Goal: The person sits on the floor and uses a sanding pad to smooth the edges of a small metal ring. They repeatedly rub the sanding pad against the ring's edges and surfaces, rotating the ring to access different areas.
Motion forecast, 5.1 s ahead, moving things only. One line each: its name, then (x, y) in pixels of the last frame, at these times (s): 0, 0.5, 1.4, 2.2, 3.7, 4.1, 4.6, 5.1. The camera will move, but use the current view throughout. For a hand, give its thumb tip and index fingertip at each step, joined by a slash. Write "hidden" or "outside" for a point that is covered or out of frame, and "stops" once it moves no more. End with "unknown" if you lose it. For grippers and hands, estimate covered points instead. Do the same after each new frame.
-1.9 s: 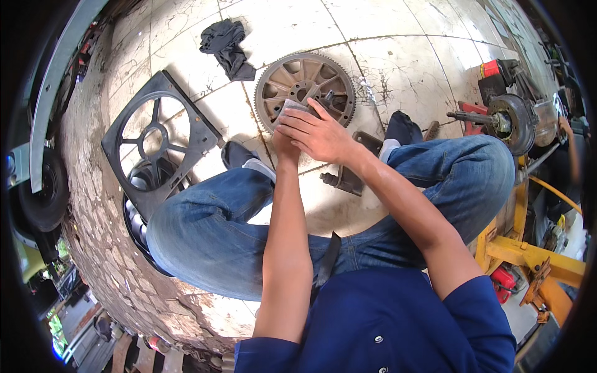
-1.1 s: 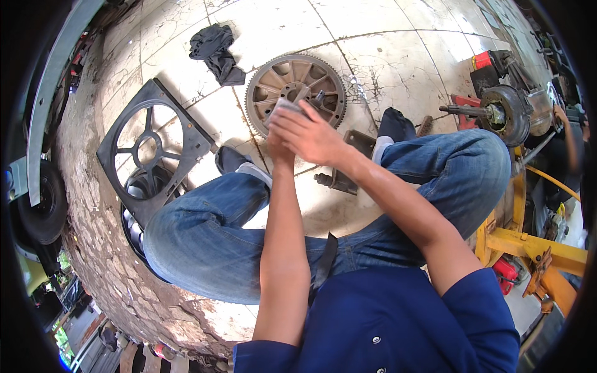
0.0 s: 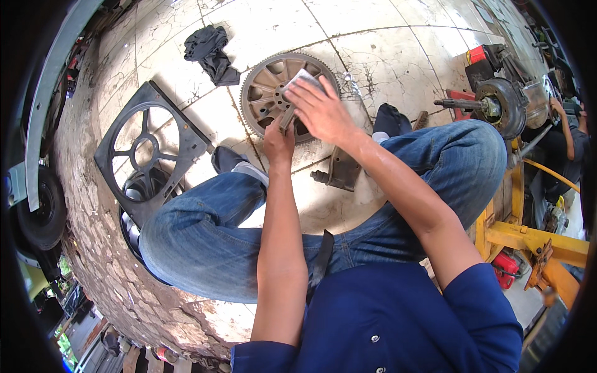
sandpaper piece: (302, 81) (284, 101) (274, 118) (289, 92) (288, 96) (291, 94) (298, 82) (351, 82)
metal bracket plate with pin: (288, 115) (299, 95) (295, 99) (286, 121) (287, 123) (289, 121) (292, 115) (293, 108)
right hand: (294, 115)/(286, 96) (285, 134)/(270, 115) (281, 148)/(265, 133) (295, 122)/(284, 103) (292, 125)/(280, 109) (297, 124)/(284, 107) (300, 116)/(292, 98) (353, 82)/(352, 80)

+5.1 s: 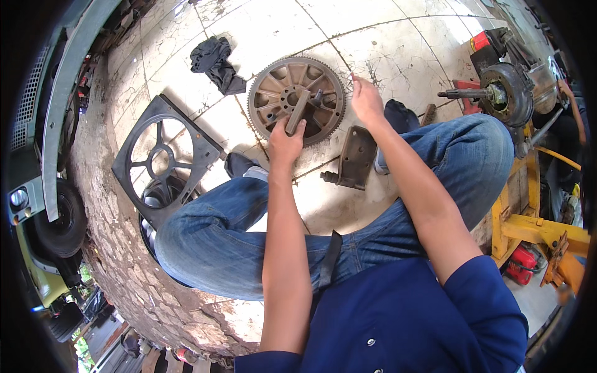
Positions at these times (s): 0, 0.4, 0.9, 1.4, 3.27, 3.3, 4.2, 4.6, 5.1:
metal bracket plate with pin: (298, 112) (297, 102) (284, 72) (274, 70) (304, 124) (303, 123) (305, 126) (312, 136) (303, 124)
small dark metal ring: hidden hidden (319, 30) outside (260, 106) (259, 107) (258, 105) (268, 121) (238, 104)
left hand: (302, 121)/(288, 117) (296, 105)/(285, 106) (239, 74)/(248, 75) (223, 145)/(209, 142) (259, 117)/(260, 102) (258, 117)/(260, 102) (256, 114)/(258, 98) (271, 133)/(268, 120) (236, 113)/(235, 104)
right hand: (356, 81)/(355, 79) (329, 106)/(327, 108) (335, 46)/(315, 53) (301, 12)/(298, 3) (296, 114)/(292, 97) (296, 115)/(292, 98) (297, 115)/(294, 98) (303, 124)/(299, 109) (295, 111)/(291, 97)

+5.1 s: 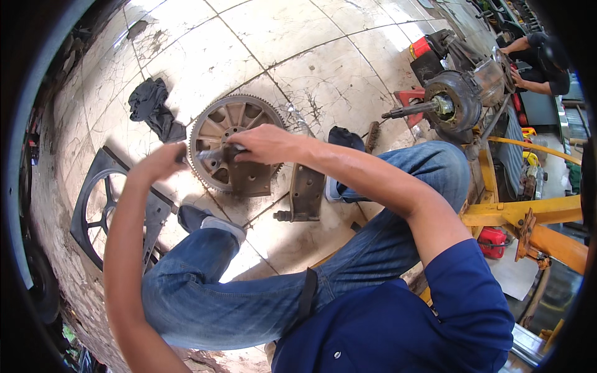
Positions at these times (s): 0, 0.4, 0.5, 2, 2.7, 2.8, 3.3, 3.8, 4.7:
sandpaper piece: (295, 118) (295, 118) (295, 118) (244, 73) (261, 41) (261, 45) (259, 58) (267, 53) (267, 42)
metal bracket plate with pin: (250, 172) (264, 165) (262, 160) hidden (250, 181) stops
small dark metal ring: (182, 156) hidden hidden hidden (254, 87) (256, 85) (257, 99) (302, 106) (282, 86)
left hand: (182, 167)/(179, 156) (177, 164)/(170, 153) (181, 162)/(174, 149) (249, 100)/(249, 88) (242, 104)/(243, 81) (242, 102)/(250, 78) (226, 120)/(259, 104) (326, 124)/(328, 101) (278, 102)/(275, 91)
right hand: (240, 158)/(235, 143) (256, 140)/(258, 129) (255, 136)/(256, 124) (247, 97)/(235, 73) (283, 47)/(258, 42) (284, 48)/(258, 41) (274, 61)/(248, 56) (283, 55)/(259, 51) (294, 42)/(266, 40)

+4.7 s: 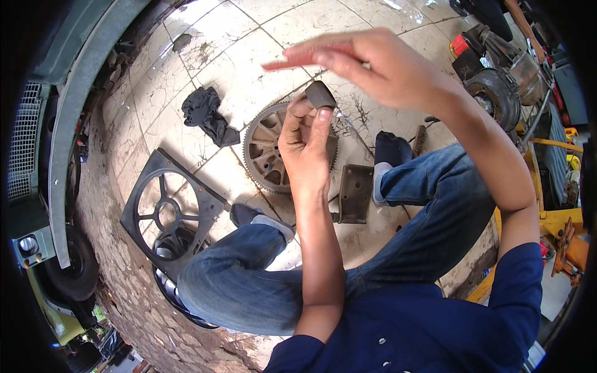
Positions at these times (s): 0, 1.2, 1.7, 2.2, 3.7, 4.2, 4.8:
sandpaper piece: (298, 60) (307, 82) (317, 77) (318, 77) (307, 83) (290, 84) (288, 86)
small dark metal ring: (320, 96) (315, 103) (319, 109) (324, 113) (325, 102) (309, 102) (308, 103)
left hand: (317, 110)/(315, 100) (312, 112)/(319, 103) (331, 114)/(326, 105) (337, 113)/(332, 103) (343, 108)/(339, 95) (325, 106)/(319, 99) (302, 113)/(315, 89)
right hand: (321, 58)/(298, 57) (323, 90)/(298, 87) (317, 105)/(303, 89) (320, 103)/(311, 90) (317, 95)/(305, 85) (313, 95)/(297, 85) (315, 99)/(299, 87)

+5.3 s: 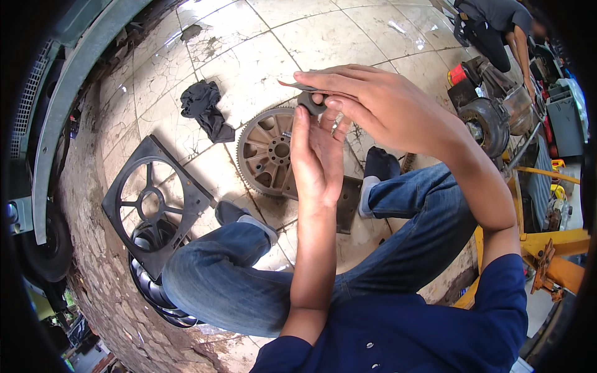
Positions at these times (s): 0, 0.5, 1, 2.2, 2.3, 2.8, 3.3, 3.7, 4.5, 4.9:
sandpaper piece: (303, 85) (293, 83) (287, 90) (281, 85) (285, 68) (259, 89) (304, 83) (306, 83) (302, 89) (310, 78)
small dark metal ring: (312, 103) hidden hidden (292, 113) (290, 106) (282, 115) (306, 110) (317, 109) (319, 104) (320, 102)
left hand: (299, 108)/(317, 93) (293, 115)/(302, 93) (294, 117)/(304, 92) (280, 118)/(294, 98) (275, 121)/(291, 98) (275, 123)/(282, 94) (311, 111)/(300, 95) (320, 111)/(303, 93) (321, 110)/(316, 94) (322, 108)/(311, 92)
right hand: (331, 103)/(307, 82) (315, 124)/(287, 96) (312, 126)/(286, 101) (307, 113)/(289, 92) (314, 95)/(295, 76) (298, 121)/(268, 97) (325, 116)/(304, 91) (330, 114)/(307, 89) (331, 115)/(310, 93) (335, 107)/(315, 82)

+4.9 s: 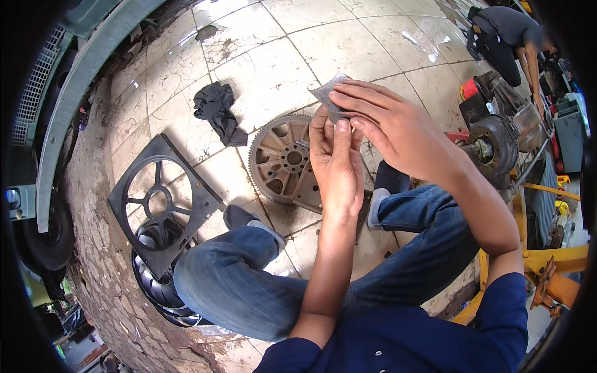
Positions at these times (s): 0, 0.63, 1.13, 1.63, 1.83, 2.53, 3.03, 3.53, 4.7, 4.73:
sandpaper piece: (332, 93) (320, 109) (335, 97) (341, 93) (342, 94) (337, 96) (340, 99) (343, 101) (336, 105) (338, 105)
small dark metal ring: (339, 117) (337, 119) (335, 120) (342, 108) (348, 111) (342, 115) (344, 120) (344, 120) (347, 128) (348, 127)
left hand: (341, 123)/(330, 105) (339, 128)/(330, 109) (330, 123)/(327, 105) (339, 122)/(324, 101) (347, 124)/(329, 104) (332, 124)/(342, 116) (339, 122)/(348, 118) stops
right hand: (356, 124)/(336, 98) (346, 138)/(328, 113) (360, 130)/(340, 105) (366, 118)/(345, 93) (368, 118)/(346, 93) (370, 119)/(350, 97) (369, 123)/(348, 102) (370, 121)/(347, 103) (368, 130)/(345, 114) (368, 127)/(346, 112)

